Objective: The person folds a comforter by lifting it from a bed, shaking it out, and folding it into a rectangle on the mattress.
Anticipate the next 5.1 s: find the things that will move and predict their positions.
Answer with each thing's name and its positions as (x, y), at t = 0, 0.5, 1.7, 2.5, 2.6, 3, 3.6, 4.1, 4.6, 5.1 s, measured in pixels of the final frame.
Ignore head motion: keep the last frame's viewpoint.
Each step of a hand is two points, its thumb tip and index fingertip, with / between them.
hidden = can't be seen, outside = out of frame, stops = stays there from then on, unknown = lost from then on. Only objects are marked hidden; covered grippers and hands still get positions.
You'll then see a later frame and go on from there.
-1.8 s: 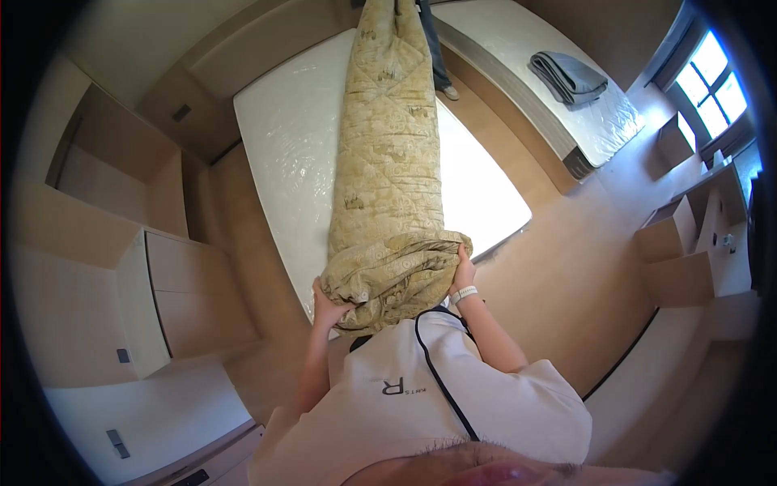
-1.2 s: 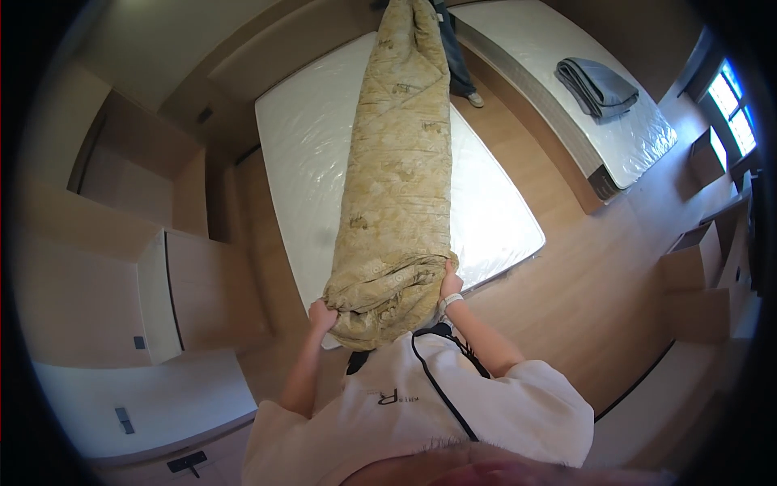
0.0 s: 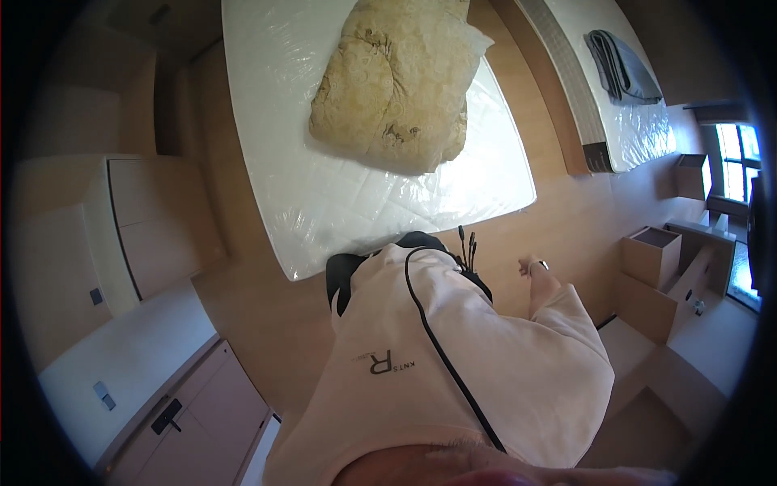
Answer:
golden patterned comforter: (395, 85) (395, 85) (395, 85) (386, 91) (394, 87) (396, 89) (372, 92) (326, 204) (361, 199) (371, 205)
left hand: (330, 345)/(329, 347) (313, 163)/(322, 163) (315, 182)/(318, 182) (344, 144)/(340, 147) (346, 143)/(342, 145) (346, 146)/(342, 147) (320, 161)/(313, 157) (325, 278)/(328, 254) (384, 291)/(372, 277) (378, 299)/(378, 300)
right hand: (519, 261)/(520, 267) (434, 168)/(435, 164) (444, 137)/(427, 143) outside (440, 15)/(442, 13) (415, 50)/(436, 45) (344, 177)/(361, 163) (346, 320)/(346, 312) (362, 323)/(357, 308) (379, 328)/(374, 324)

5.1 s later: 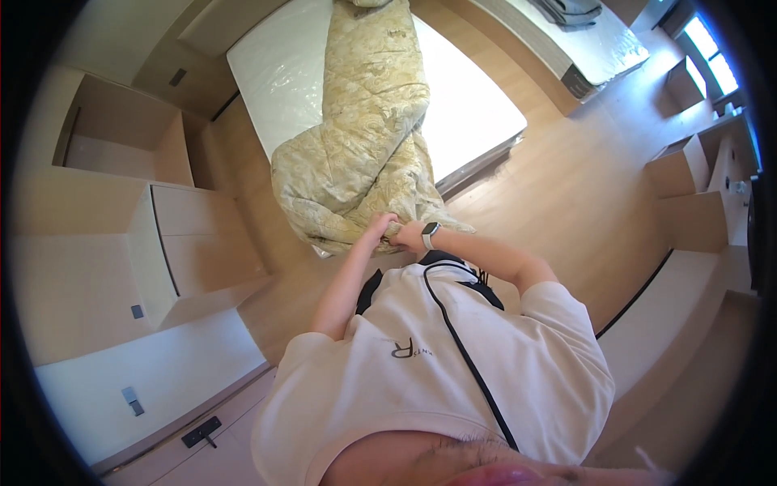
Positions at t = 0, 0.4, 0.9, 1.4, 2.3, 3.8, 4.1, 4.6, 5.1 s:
golden patterned comforter: (367, 134) (343, 151) (344, 128) (346, 97) (251, 160) (227, 143) (230, 150) (243, 155) (250, 148)
left hand: (396, 218)/(398, 223) (353, 227)/(355, 228) (352, 241)/(357, 240) (315, 188)/(318, 189) (171, 215)/(177, 206) (240, 255)/(242, 241) (261, 270)/(266, 261) (263, 271)/(270, 259) (268, 264)/(270, 252)
right hand: (404, 249)/(398, 246) (398, 252)/(395, 253) (415, 245)/(417, 258) (401, 239)/(399, 240) (458, 290)/(466, 272) (259, 262)/(257, 237) (244, 288)/(258, 255) (259, 291)/(279, 251) (272, 257)/(283, 238)

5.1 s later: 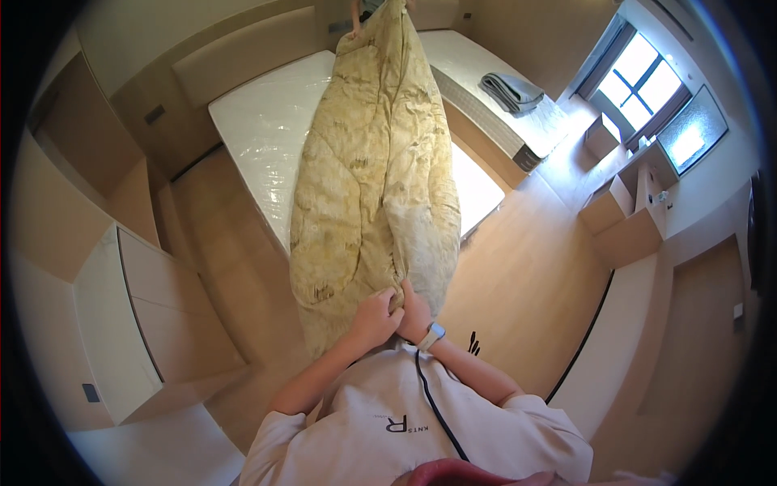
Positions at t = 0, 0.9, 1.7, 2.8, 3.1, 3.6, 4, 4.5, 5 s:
golden patterned comforter: (376, 182) (377, 208) (439, 253) (406, 218) (372, 273) (380, 245) (407, 276) stops
left hand: (401, 310)/(395, 299) (367, 333)/(346, 321) (313, 344)/(312, 335) (291, 335)/(297, 336) (236, 358)/(243, 345) (238, 350)/(240, 341) (221, 346)/(227, 331) (249, 363)/(248, 358) (265, 379)/(261, 383)
right hand: (388, 308)/(403, 284) (459, 259)/(449, 249) (585, 302)/(576, 299) (523, 280)/(524, 285) (551, 267)/(554, 268) (520, 339)/(518, 342) (536, 311)/(540, 312) (527, 341)/(525, 346) (545, 346)/(543, 349)

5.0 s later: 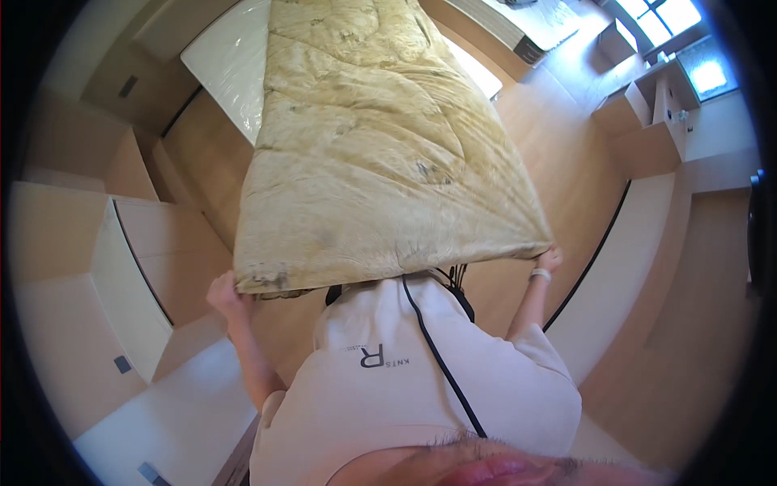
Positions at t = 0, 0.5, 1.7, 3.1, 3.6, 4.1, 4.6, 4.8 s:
golden patterned comforter: (376, 152) (373, 144) (382, 184) (364, 136) (391, 174) (375, 137) (359, 164) (336, 163)
left hand: (234, 274)/(232, 279) (254, 277)/(249, 271) (251, 291)/(246, 285) (259, 282)/(251, 279) (338, 174)/(324, 168) (378, 185)/(371, 174) (344, 181)/(331, 160) (344, 216)/(305, 193)
right hand: (552, 242)/(550, 246) (570, 220)/(571, 219) (562, 232)/(556, 230) (502, 243)/(508, 252) (463, 164)/(464, 169) (362, 231)/(391, 196) (360, 153)/(358, 152) (336, 130)/(333, 134)

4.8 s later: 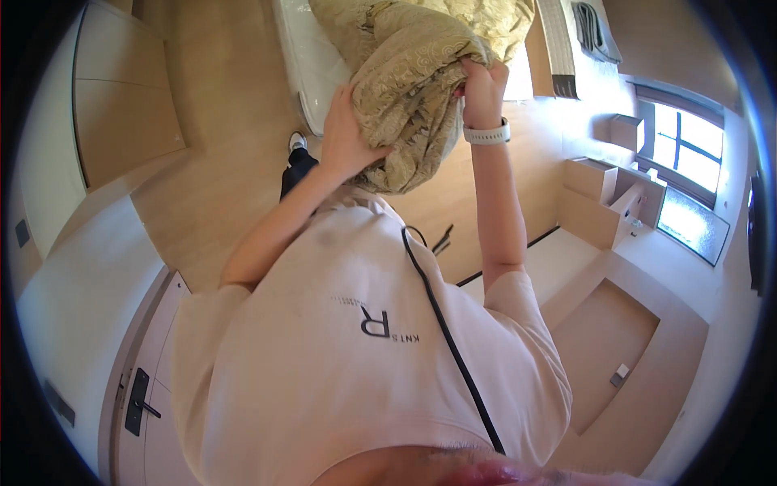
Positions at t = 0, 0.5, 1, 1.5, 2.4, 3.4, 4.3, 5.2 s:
golden patterned comforter: (419, 79) (398, 90) (478, 121) (437, 88) (446, 31) outside outside outside
left hand: (390, 136)/(370, 86) (354, 166)/(351, 147) (401, 230)/(398, 210) (347, 205)/(341, 196) (402, 17)/(394, 26) (414, 20)/(424, 0) (287, 119)/(291, 122) outside
right hand: (464, 59)/(456, 57) (449, 99)/(438, 92) (545, 272)/(543, 268) (476, 237)/(473, 236) (538, 92)/(534, 102) (444, 182)/(444, 188) (412, 166)/(408, 169) outside

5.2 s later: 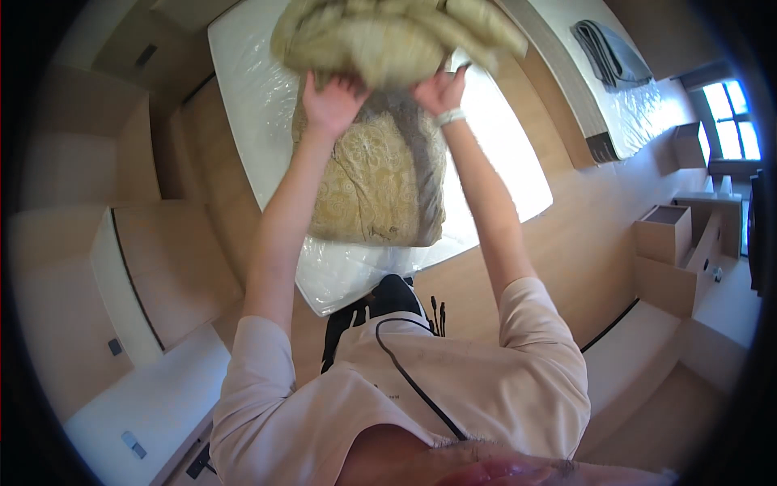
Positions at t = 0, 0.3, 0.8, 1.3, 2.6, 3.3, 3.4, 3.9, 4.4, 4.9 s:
golden patterned comforter: (382, 103) (374, 132) (366, 147) (363, 177) (356, 220) (345, 303) (332, 314) (327, 274) (303, 341) (287, 372)
left hand: (314, 69)/(349, 62) (367, 124)/(359, 110) (336, 239)/(327, 216) (340, 231)/(318, 203) (346, 345)/(335, 333) (137, 355)/(139, 347) (136, 378)/(135, 369) (159, 340)/(164, 336) (210, 448)/(206, 440) outside
right hand: (465, 61)/(424, 47) (434, 91)/(456, 89) (377, 198)/(389, 190) (361, 310)/(367, 282) (379, 373)/(379, 370) (584, 427)/(588, 418) (580, 435)/(587, 426) (561, 416)/(563, 409) outside outside

